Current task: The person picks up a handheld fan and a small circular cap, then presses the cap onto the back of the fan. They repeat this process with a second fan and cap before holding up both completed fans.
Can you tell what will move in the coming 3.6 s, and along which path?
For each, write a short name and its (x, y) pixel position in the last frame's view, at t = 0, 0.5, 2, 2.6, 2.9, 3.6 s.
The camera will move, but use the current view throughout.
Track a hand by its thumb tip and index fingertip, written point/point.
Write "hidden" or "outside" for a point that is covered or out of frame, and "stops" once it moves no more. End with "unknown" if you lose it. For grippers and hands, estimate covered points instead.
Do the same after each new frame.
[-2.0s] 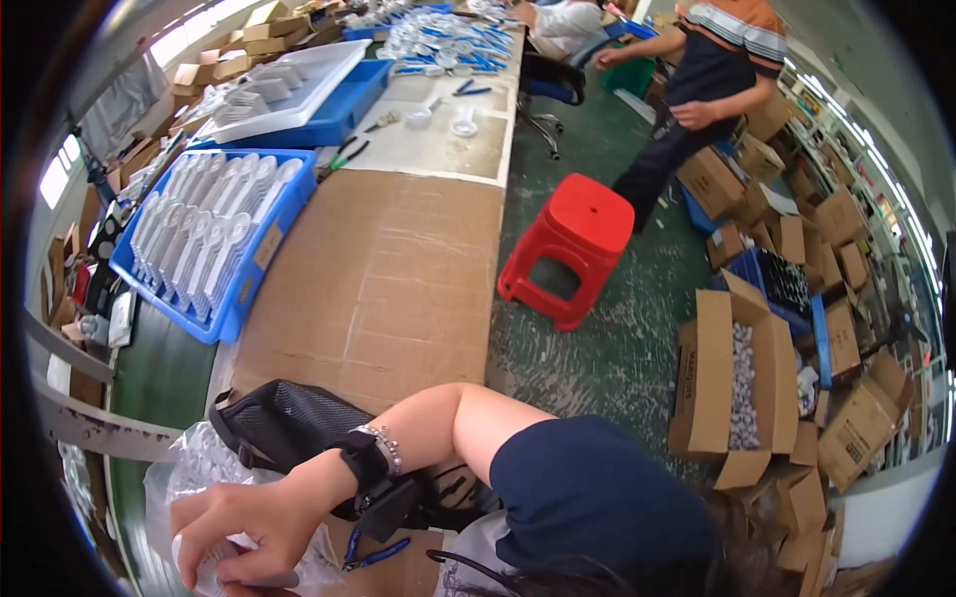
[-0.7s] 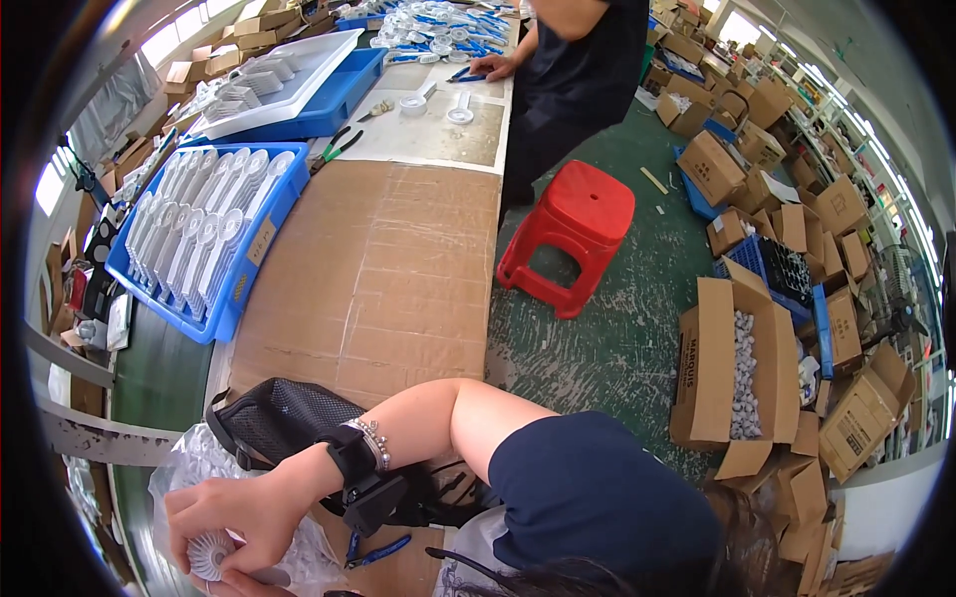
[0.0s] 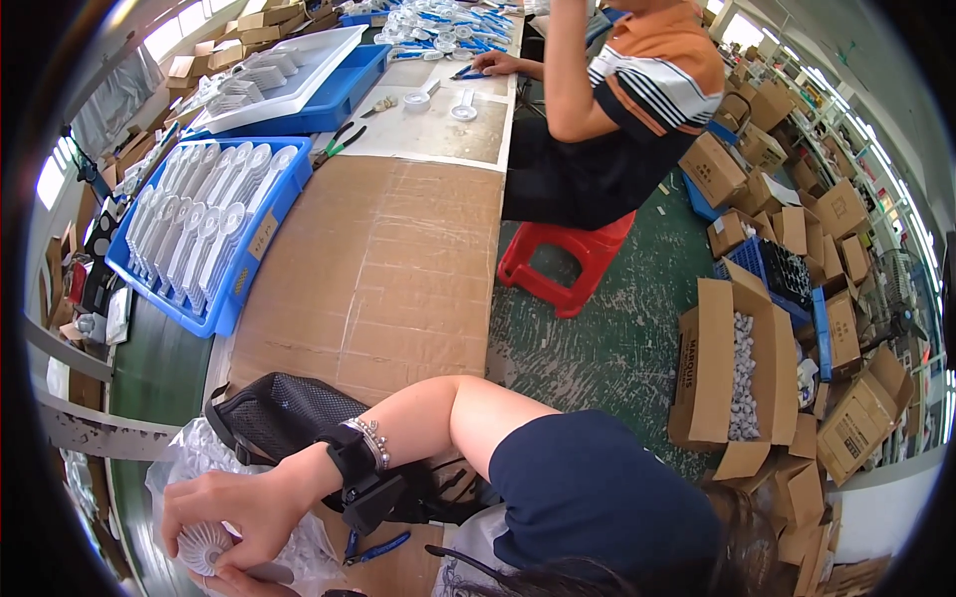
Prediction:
white handheld fan: (217, 552) (225, 543) (214, 523) (208, 535) (216, 539) (241, 529)
small round white cap: hidden hidden (227, 520) (203, 527) (213, 532) hidden
left hand: (228, 549)/(176, 540) (237, 554)/(197, 532) (239, 531)/(183, 511) (235, 541)/(194, 514) (243, 541)/(196, 520) (274, 534)/(220, 488)
right hand: (231, 573)/(185, 555) (245, 549)/(178, 536) (230, 509)/(172, 491) (221, 518)/(191, 521) (230, 523)/(208, 533) (236, 537)/(235, 520)

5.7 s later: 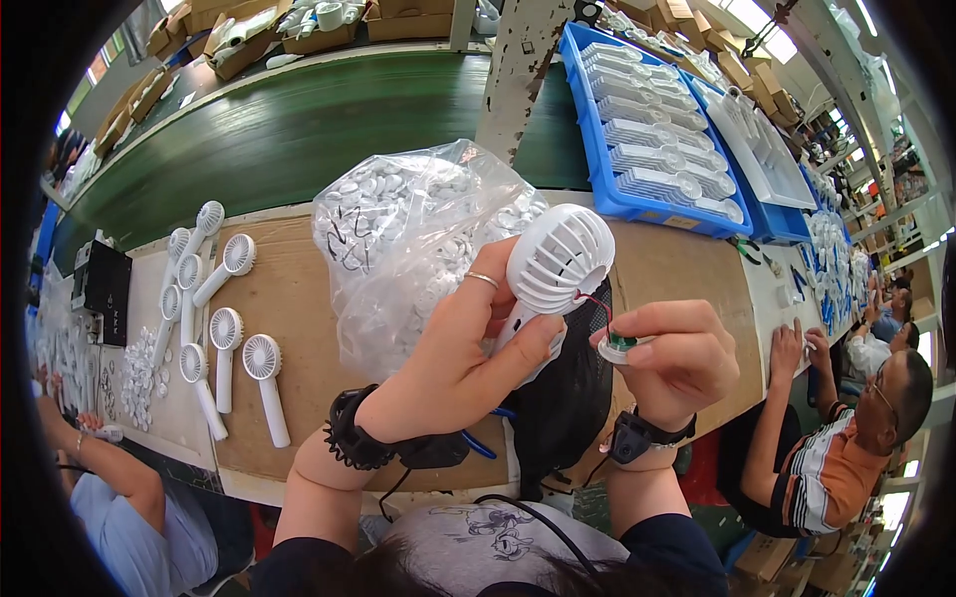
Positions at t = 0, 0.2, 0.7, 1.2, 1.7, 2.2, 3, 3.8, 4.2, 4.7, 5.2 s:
white handheld fan: (553, 273) (557, 275) (529, 282) (510, 271) (507, 267) (512, 264) (526, 274) (531, 281) (536, 288) (529, 281) (529, 276)
small round white cap: (617, 349) (644, 339) (623, 317) (600, 339) (562, 356) (542, 345) (557, 357) (574, 344) (585, 340) (576, 323) (597, 319)
left hand: (548, 324)/(551, 249) (550, 324)/(551, 247) (552, 321)/(522, 229) (547, 311)/(500, 218) (540, 308)/(495, 218) (546, 308)/(501, 216) (555, 310)/(519, 225) (555, 315)/(522, 219) (558, 328)/(530, 233) (558, 345)/(529, 216) (545, 332)/(518, 215)
right hand: (606, 353)/(623, 351) (651, 335)/(659, 324) (631, 326)/(624, 305) (609, 334)/(605, 310) (561, 361)/(567, 339) (543, 351)/(566, 329) (550, 359)/(580, 347) (565, 353)/(593, 345) (574, 347)/(604, 333) (577, 331)/(593, 293) (594, 333)/(603, 302)

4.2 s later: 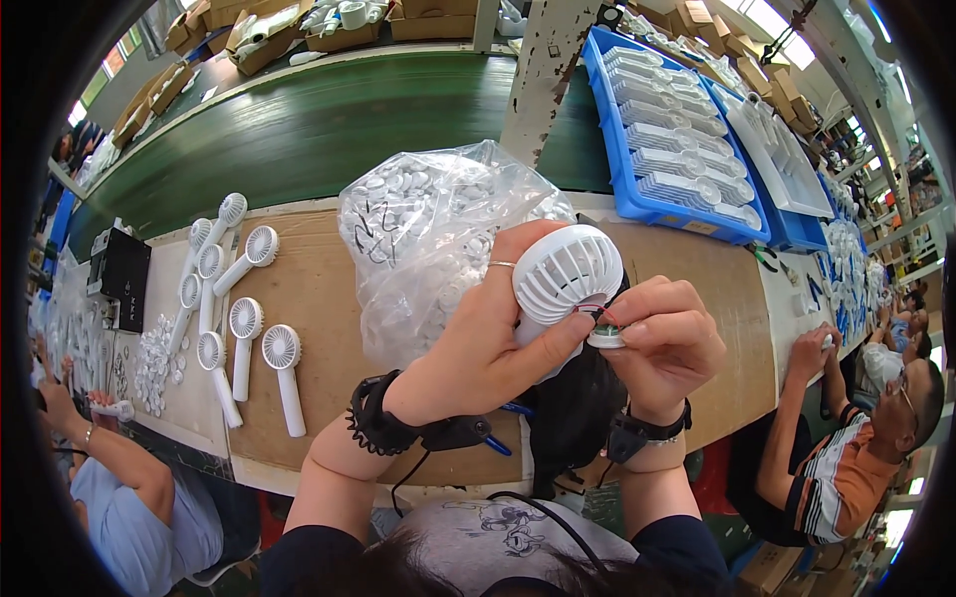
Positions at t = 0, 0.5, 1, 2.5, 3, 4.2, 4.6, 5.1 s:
white handheld fan: (560, 285) (554, 278) (554, 273) (545, 267) (554, 271) (561, 282) (557, 275) (554, 276)
small round white cap: (606, 337) (598, 320) (619, 317) (579, 333) (591, 359) (581, 337) stops
left hand: (580, 325)/(555, 231) (579, 342)/(556, 215) (567, 328)/(545, 213) (566, 297)/(515, 187) (556, 312)/(531, 199) (570, 337)/(546, 197) (561, 311)/(548, 204) (559, 312)/(553, 234)
right hand: (595, 344)/(625, 331) (599, 329)/(616, 291) (615, 331)/(625, 301) (584, 329)/(603, 322) (581, 361)/(618, 360) (574, 344)/(596, 345) (575, 342)/(592, 334) (579, 339)/(585, 335)

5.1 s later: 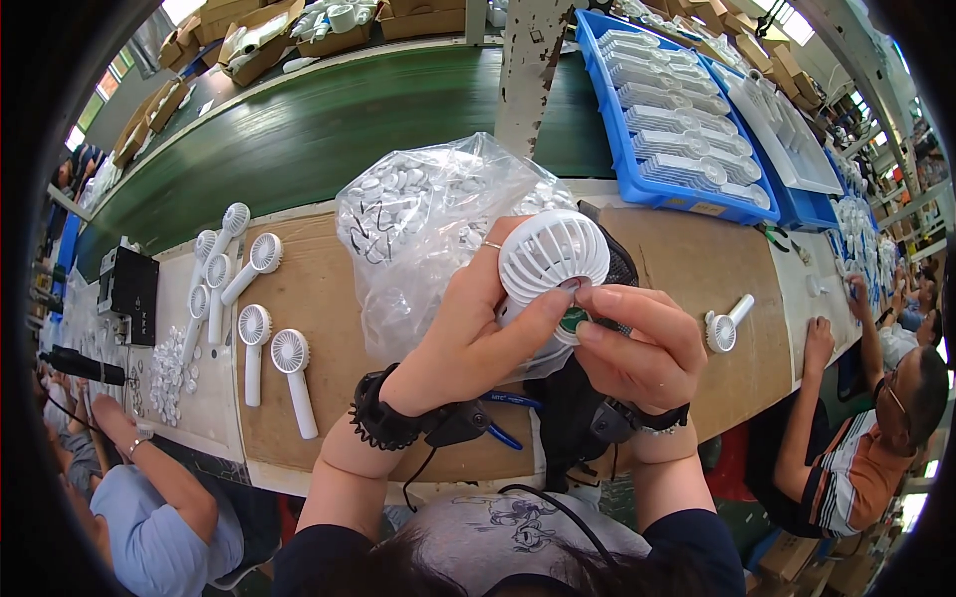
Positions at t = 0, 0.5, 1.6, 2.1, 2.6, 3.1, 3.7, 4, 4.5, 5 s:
white handheld fan: (550, 267) (564, 276) (575, 302) (576, 290) (567, 286) (567, 320) (565, 285) (558, 269) (558, 280) (555, 273)
small round white cap: (574, 324) (582, 325) (593, 345) (592, 318) (586, 312) (576, 362) (575, 309) (572, 283) (581, 291) (575, 278)
left hand: (556, 304)/(546, 224) (561, 308)/(552, 218) (578, 362)/(573, 222) (578, 339)/(570, 236) (572, 331)/(556, 266) (571, 383)/(558, 294) (569, 329)/(553, 268) (567, 313)/(551, 265) (563, 322)/(541, 252) (558, 310)/(539, 243)
right hand: (579, 331)/(581, 327) (574, 326)/(600, 317) (591, 347)/(620, 344) (594, 327)/(621, 311) (593, 318)/(621, 250) (584, 364)/(614, 293) (586, 314)/(600, 272) (589, 287)/(595, 211) (572, 305)/(570, 211) (564, 294)/(567, 205)

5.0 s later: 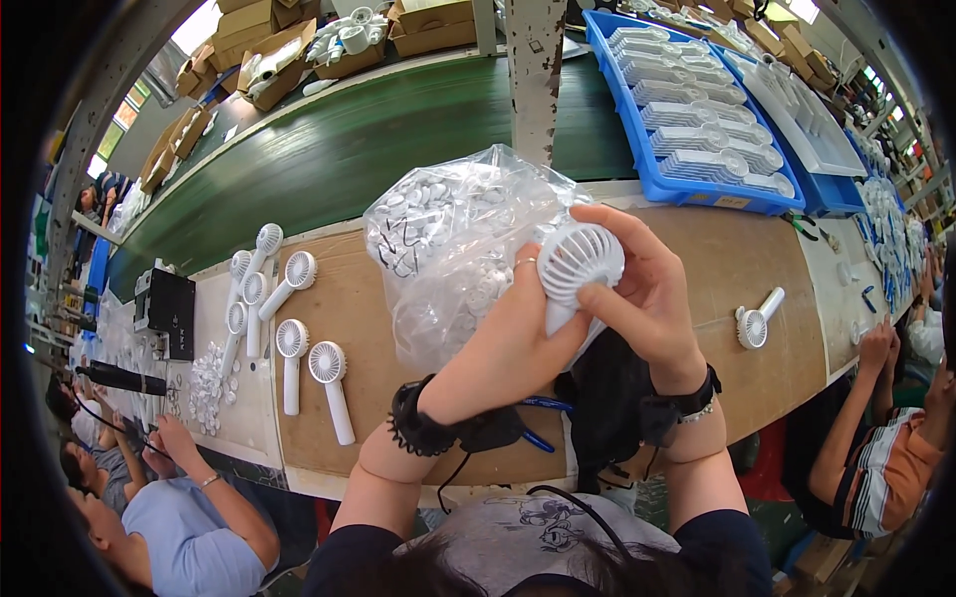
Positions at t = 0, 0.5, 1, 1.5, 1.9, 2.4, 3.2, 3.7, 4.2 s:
white handheld fan: (575, 276) (578, 273) (582, 272) (585, 268) (581, 261) (566, 289) (580, 294) (590, 303) (568, 294)
small round white cap: (595, 281) (595, 277) (593, 278) (588, 282) (582, 274) (601, 266) (607, 309) (598, 286) (588, 262)
left hand: (581, 312)/(560, 248) (584, 293)/(580, 237) (577, 289)/(580, 241) (575, 279)/(578, 239) (569, 274)/(567, 235) (574, 320)/(570, 243) (573, 339)/(563, 243) (585, 347)/(568, 252) (574, 314)/(570, 244)
right hand: (583, 297)/(582, 210) (605, 300)/(586, 202) (600, 300)/(586, 208) (606, 296)/(594, 206) (599, 291)/(592, 200) (626, 270)/(577, 189) (600, 324)/(581, 220) (610, 347)/(583, 236) (634, 296)/(592, 202)

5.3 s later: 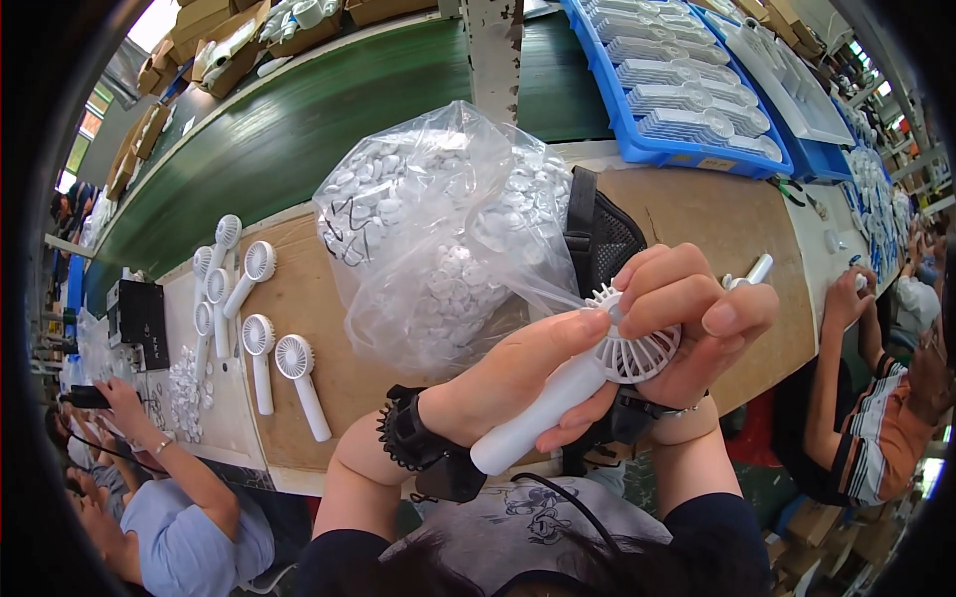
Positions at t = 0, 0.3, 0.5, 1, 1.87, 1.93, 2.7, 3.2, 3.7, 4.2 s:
white handheld fan: (590, 369) (594, 374) (594, 368) (603, 378) (505, 380) (464, 399) (226, 403) (240, 408) stops
small round white cap: (614, 312) (617, 314) (616, 316) (627, 329) (552, 354) (506, 351) hidden hidden hidden hidden
white handheld fan: (750, 278) (750, 278) (750, 278) (750, 278) (750, 278) (750, 278) (750, 278) (750, 278) (739, 278) (637, 471)
left hand: (595, 303)/(613, 366) (605, 310)/(620, 371) (603, 316)/(620, 353) (616, 334)/(629, 359) (561, 404)/(511, 279) (526, 411)/(474, 280) (259, 395)/(229, 377) (270, 415)/(241, 400) (340, 413)/(311, 374) (567, 447)/(580, 441)
right hand: (732, 353)/(702, 312) (750, 342)/(704, 310) (753, 342)/(704, 308) (747, 366)/(717, 314) (684, 400)/(695, 238) (676, 394)/(680, 248) (715, 356)/(711, 336) (721, 322)/(723, 305) (710, 283)/(728, 265) (735, 459)/(693, 408)

